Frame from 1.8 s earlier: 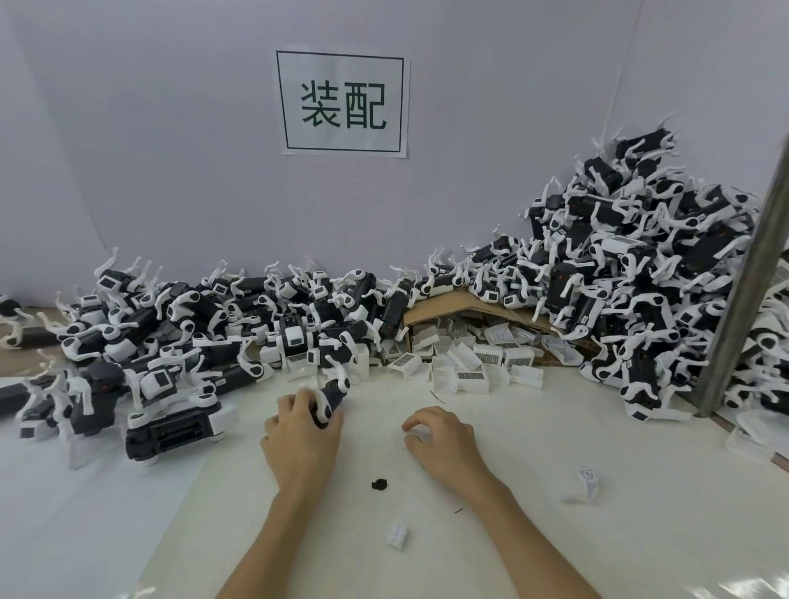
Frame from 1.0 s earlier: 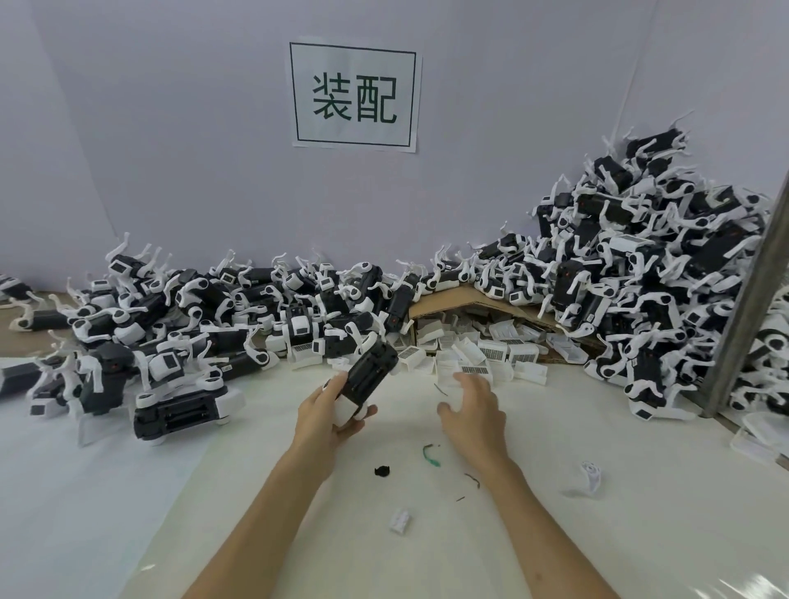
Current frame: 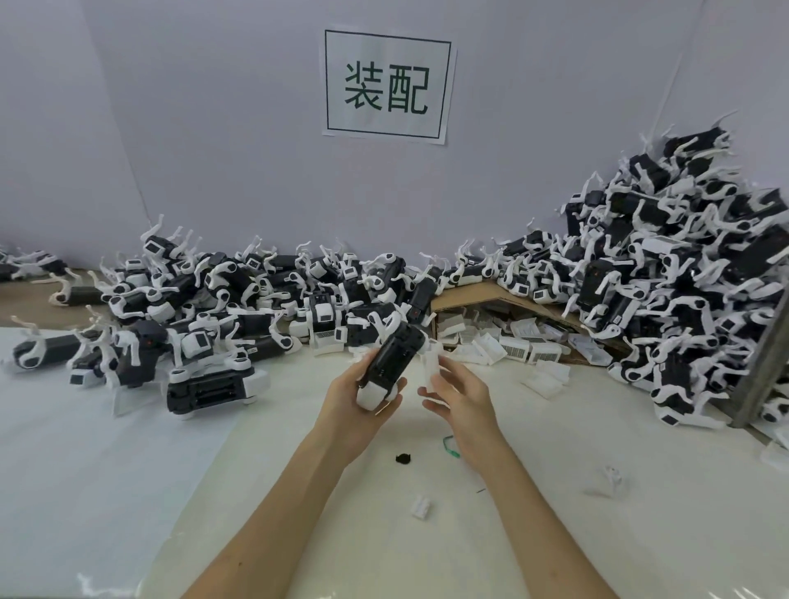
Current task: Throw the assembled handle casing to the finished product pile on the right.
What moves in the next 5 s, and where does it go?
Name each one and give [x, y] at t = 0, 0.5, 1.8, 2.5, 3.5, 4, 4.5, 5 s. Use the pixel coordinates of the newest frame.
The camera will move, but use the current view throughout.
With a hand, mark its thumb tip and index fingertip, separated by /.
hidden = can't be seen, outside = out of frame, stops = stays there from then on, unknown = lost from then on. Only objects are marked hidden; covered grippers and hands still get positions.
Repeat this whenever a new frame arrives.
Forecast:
black handle with white legs: [391, 363] [398, 359] [408, 361] [415, 366] [400, 367] [415, 360] [404, 363] [412, 368]
white casing with barcode: [430, 364] [423, 366] [413, 363] [419, 365] [406, 377] [416, 373] [406, 361] [413, 382]
left hand: [384, 362]/[390, 353] [394, 370]/[402, 356] [416, 378]/[411, 363] [422, 376]/[420, 372] [393, 398]/[406, 358] [401, 373]/[379, 342] [400, 363]/[415, 376] [419, 384]/[406, 376]
right hand: [433, 373]/[433, 356] [420, 370]/[417, 364] [421, 361]/[398, 364] [418, 369]/[406, 364] [415, 392]/[439, 340] [407, 382]/[420, 372] [406, 373]/[408, 381] [433, 355]/[436, 376]

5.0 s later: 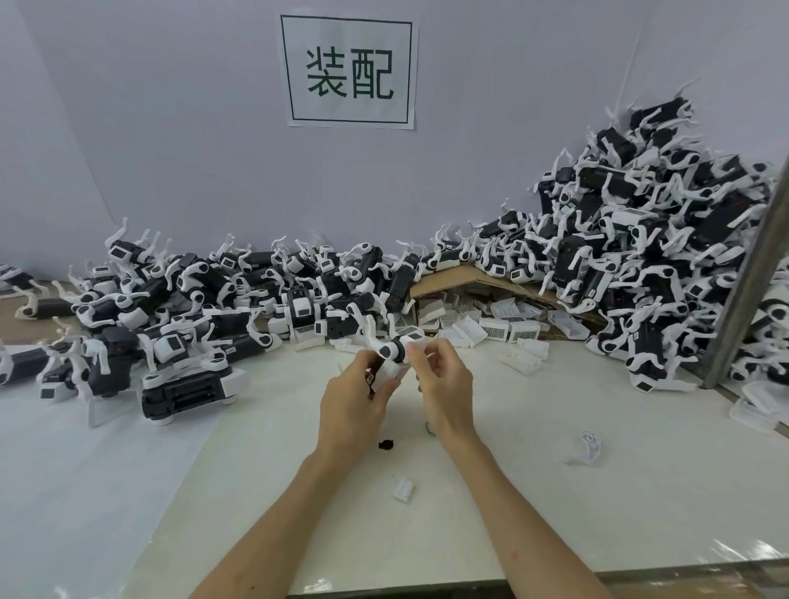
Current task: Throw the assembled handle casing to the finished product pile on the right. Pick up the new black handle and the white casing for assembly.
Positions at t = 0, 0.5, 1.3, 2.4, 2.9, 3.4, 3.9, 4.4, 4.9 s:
black handle with white legs: [390, 356] [393, 360] [368, 388] hidden hidden hidden hidden hidden hidden
white casing with barcode: [390, 369] [393, 368] [372, 387] hidden hidden hidden hidden hidden hidden
black handle with white legs: [186, 393] [186, 393] [186, 393] [186, 393] [186, 393] [215, 365] [339, 321] [384, 355] [391, 365]
left hand: [398, 371]/[385, 364] [393, 372]/[384, 354] [306, 344]/[340, 364] [281, 356]/[304, 357] [190, 378]/[248, 363] [231, 358]/[274, 356] [339, 341]/[347, 356] [368, 366]/[352, 346] [365, 348]/[359, 381]
right hand: [409, 341]/[414, 362] [428, 341]/[419, 378] [391, 374]/[389, 376] [519, 159]/[558, 135] [443, 371]/[437, 358] [441, 381]/[425, 376] [422, 374]/[415, 360] [404, 362]/[420, 327] [412, 353]/[414, 331]

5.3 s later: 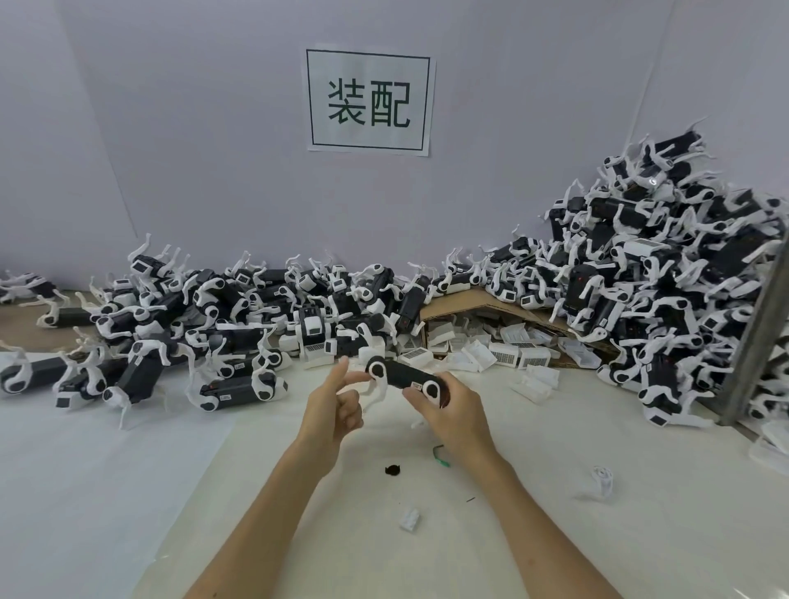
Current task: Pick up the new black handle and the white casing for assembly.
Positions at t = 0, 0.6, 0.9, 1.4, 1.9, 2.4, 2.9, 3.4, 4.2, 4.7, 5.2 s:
black handle with white legs: [406, 378] [357, 374] [344, 381] [352, 382] [362, 391] [348, 393] [368, 393] [381, 395] [384, 392] [377, 392] [375, 398]
white casing with barcode: hidden hidden hidden [444, 402] [404, 434] [413, 477] [419, 397] [418, 378] [394, 377] [384, 376] [383, 382]
left hand: [348, 360]/[368, 384] [355, 362]/[366, 369] [340, 363]/[352, 372] [352, 364]/[360, 374] [365, 375]/[368, 384] [351, 371]/[355, 381] [365, 368]/[376, 378] [383, 376]/[393, 382] [383, 368]/[400, 374] [382, 368]/[397, 376] [377, 375]/[391, 381]
right hand: [405, 385]/[420, 389] [390, 384]/[377, 406] [429, 400]/[434, 372] [436, 408]/[443, 393] [424, 388]/[417, 384] [388, 451]/[391, 442] [426, 379]/[424, 389] [438, 372]/[427, 357] [403, 377]/[397, 355] [403, 387]/[390, 361] [393, 393]/[378, 364]

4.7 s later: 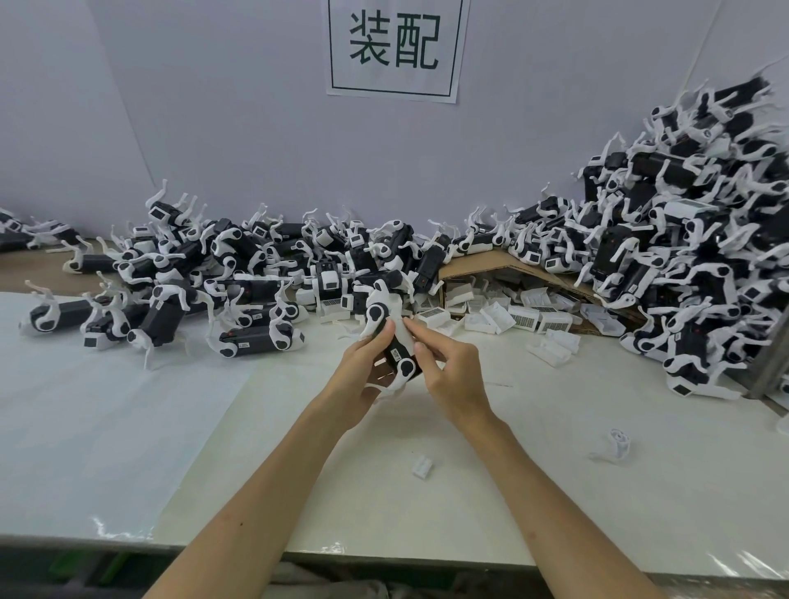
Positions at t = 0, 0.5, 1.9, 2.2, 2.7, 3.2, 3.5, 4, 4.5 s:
black handle with white legs: [394, 346] [392, 352] [417, 344] [416, 340] [415, 338] [429, 343] [423, 345] [417, 352] [419, 350]
white casing with barcode: [402, 331] [400, 337] [422, 337] [416, 330] [416, 332] [427, 349] [422, 354] [417, 362] [416, 360]
left hand: [400, 323]/[415, 331] [394, 330]/[408, 337] [415, 330]/[432, 341] [425, 333]/[432, 330] [431, 343]/[433, 330] [420, 370]/[427, 327] [437, 376]/[425, 348] [413, 377]/[409, 348] [409, 375]/[409, 347]
right hand: [420, 343]/[408, 316] [411, 348]/[396, 319] [427, 326]/[398, 334] [420, 326]/[393, 338] [418, 330]/[403, 336] [425, 326]/[419, 335] [419, 330]/[413, 337] [429, 317]/[420, 338] [443, 323]/[420, 340]

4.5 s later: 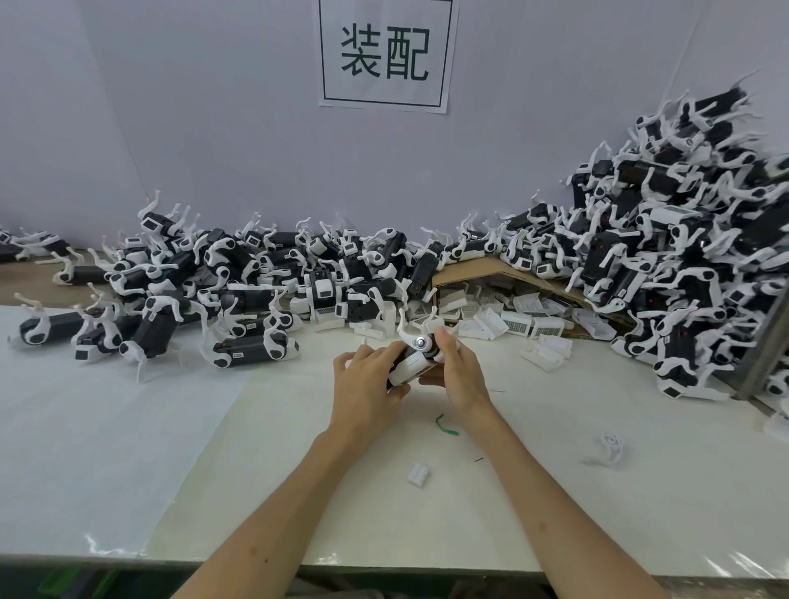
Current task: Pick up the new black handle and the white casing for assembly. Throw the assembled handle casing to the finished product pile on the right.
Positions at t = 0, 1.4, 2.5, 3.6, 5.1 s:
black handle with white legs: [413, 357] [444, 295] hidden [592, 372] [538, 295]
white casing with barcode: [411, 367] [445, 290] hidden hidden [545, 296]
left hand: [404, 382]/[403, 355] [351, 323]/[365, 320] [342, 338]/[346, 338] [346, 345]/[348, 343] [354, 347]/[361, 346]
right hand: [437, 330]/[415, 347] [467, 301]/[456, 298] [473, 361]/[460, 358] [571, 365]/[597, 316] [545, 295]/[531, 295]

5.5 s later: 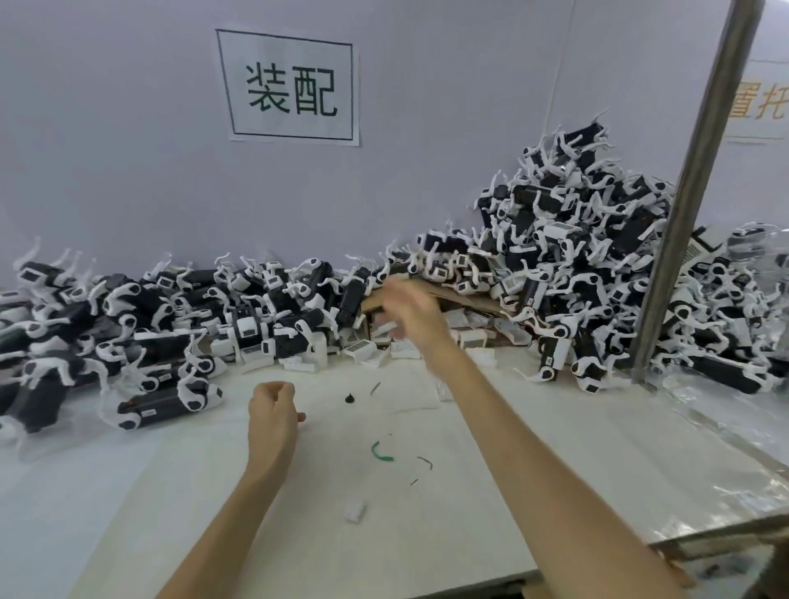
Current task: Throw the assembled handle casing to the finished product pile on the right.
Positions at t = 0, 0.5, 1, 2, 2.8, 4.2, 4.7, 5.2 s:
black handle with white legs: [166, 403] [152, 405] [186, 413] [316, 380] [325, 387] [343, 391] [351, 385] [355, 382]
white casing with barcode: [444, 390] [431, 389] [393, 396] [352, 401] [322, 387] [329, 399] [332, 389] [335, 391]
left hand: [283, 384]/[286, 383] [215, 396]/[177, 370] [231, 401]/[240, 392] [269, 360]/[284, 361] [285, 362]/[294, 371] [305, 366]/[325, 370] [351, 388]/[359, 381] [363, 404]/[364, 371]
right hand: [379, 295]/[376, 285] [429, 400]/[434, 373] [393, 372]/[391, 377] [365, 379]/[357, 382] [359, 390]/[345, 366] [345, 384]/[329, 389] [351, 378]/[339, 383] [352, 378]/[346, 382]

